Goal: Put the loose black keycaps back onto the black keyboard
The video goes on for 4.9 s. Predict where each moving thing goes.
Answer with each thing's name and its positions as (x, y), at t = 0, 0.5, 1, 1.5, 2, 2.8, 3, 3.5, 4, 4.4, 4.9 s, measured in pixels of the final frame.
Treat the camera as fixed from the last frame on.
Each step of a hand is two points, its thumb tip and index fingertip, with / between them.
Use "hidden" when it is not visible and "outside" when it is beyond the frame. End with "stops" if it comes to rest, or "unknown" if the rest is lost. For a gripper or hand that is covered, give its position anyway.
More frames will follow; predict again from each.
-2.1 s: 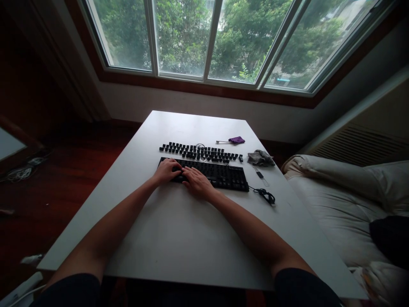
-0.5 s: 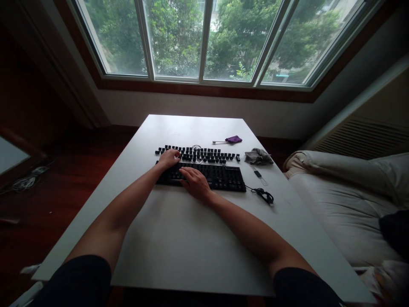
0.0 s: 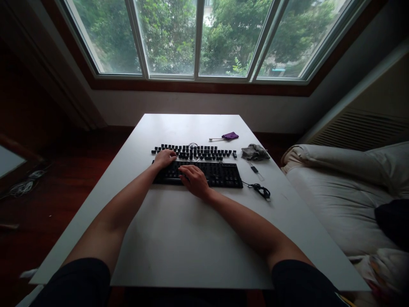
black keycap: (176, 157) (178, 168) (178, 170) (178, 171) (176, 171) hidden hidden hidden hidden hidden hidden
left hand: (176, 158)/(176, 157) (178, 170)/(179, 170) (177, 170)/(178, 171) (178, 173)/(178, 171) (175, 173)/(177, 172) (171, 172)/(173, 171) (170, 172)/(173, 171) (165, 170)/(173, 170) (172, 164)/(176, 164) (181, 157)/(183, 155) (180, 157)/(183, 154)
right hand: (181, 177)/(178, 171) (186, 171)/(182, 165) (185, 172)/(181, 166) (183, 174)/(179, 169) (181, 178)/(177, 177) (179, 182)/(178, 179) (176, 185)/(178, 181) (177, 185)/(178, 183) (177, 185)/(177, 185) (179, 186)/(180, 186) (180, 184)/(180, 179)

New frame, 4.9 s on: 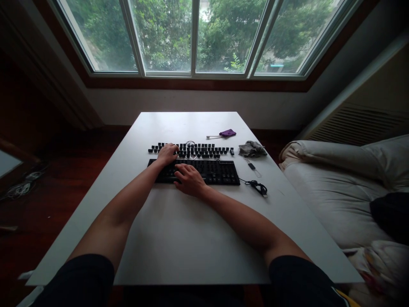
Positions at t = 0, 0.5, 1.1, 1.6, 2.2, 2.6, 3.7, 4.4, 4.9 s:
black keycap: (176, 153) (176, 153) (176, 159) (179, 164) (178, 167) stops
left hand: (177, 155)/(179, 153) (174, 156)/(177, 155) (174, 162)/(177, 157) (177, 168)/(180, 161) (177, 169)/(177, 165) (177, 172)/(179, 169) (177, 170)/(179, 168) (177, 172)/(178, 170) (173, 172)/(175, 170)
right hand: (175, 182)/(175, 177) (176, 182)/(176, 177) (183, 169)/(183, 167) (184, 170)/(181, 169) (185, 169)/(180, 167) (185, 169)/(181, 168) (185, 170)/(181, 169) (183, 171)/(180, 171) (179, 176)/(175, 164)

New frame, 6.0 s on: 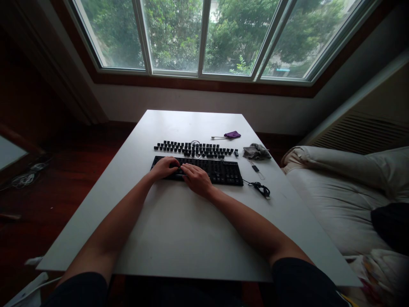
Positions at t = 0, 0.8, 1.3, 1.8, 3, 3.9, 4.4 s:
black keycap: hidden (185, 153) (186, 153) (186, 162) (187, 169) (185, 171) hidden
left hand: (176, 168)/(179, 167) (184, 154)/(186, 152) (186, 153)/(187, 152) (185, 164)/(187, 161) (186, 173)/(187, 170) (183, 175)/(185, 170) (180, 173)/(183, 170)
right hand: (183, 177)/(179, 169) (189, 169)/(187, 171) (189, 170)/(188, 172) (199, 166)/(194, 163) (193, 176)/(190, 171) (189, 180)/(188, 165) (188, 180)/(184, 167)

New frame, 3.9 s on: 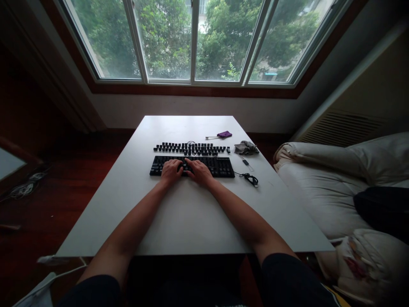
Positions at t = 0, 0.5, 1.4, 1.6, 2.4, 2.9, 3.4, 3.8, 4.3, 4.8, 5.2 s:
left hand: (182, 168)/(184, 164) (180, 167)/(182, 164) (178, 169)/(179, 164) (179, 170)/(179, 165) (186, 175)/(186, 166) stops
right hand: (187, 172)/(186, 159) (186, 172)/(183, 161) (185, 177)/(183, 165) (187, 177)/(185, 166) (192, 178)/(190, 168) (192, 176)/(190, 167) (191, 166)/(190, 163) (190, 155)/(189, 154) (187, 155)/(185, 152) (188, 154)/(187, 152) (194, 162)/(191, 159)

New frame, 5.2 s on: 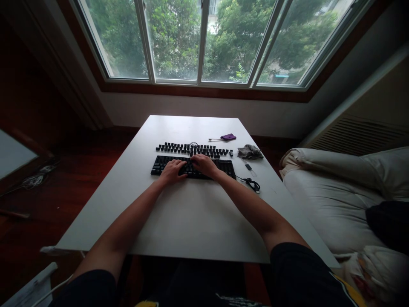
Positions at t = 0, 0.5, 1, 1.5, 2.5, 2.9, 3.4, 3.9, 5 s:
right hand: (194, 164)/(191, 161) (191, 168)/(189, 166) (190, 167)/(188, 167) (189, 167)/(189, 166) (193, 155)/(193, 155) (191, 156)/(189, 153) (191, 160)/(190, 159) (191, 167)/(190, 167) (192, 166)/(192, 167)

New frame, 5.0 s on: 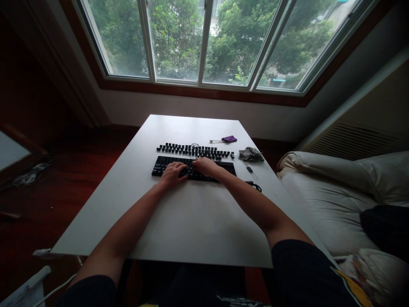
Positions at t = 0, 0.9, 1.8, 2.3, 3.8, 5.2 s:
black keycap: hidden hidden hidden hidden (204, 154) (199, 166)
left hand: (186, 176)/(188, 167) (186, 176)/(188, 167) (186, 176)/(188, 168) (186, 176)/(188, 167) (191, 180)/(197, 169) (190, 176)/(196, 168)
right hand: (196, 168)/(195, 169) (197, 168)/(195, 167) (196, 169)/(195, 168) (195, 169)/(194, 167) (204, 151)/(206, 154) (200, 168)/(198, 168)

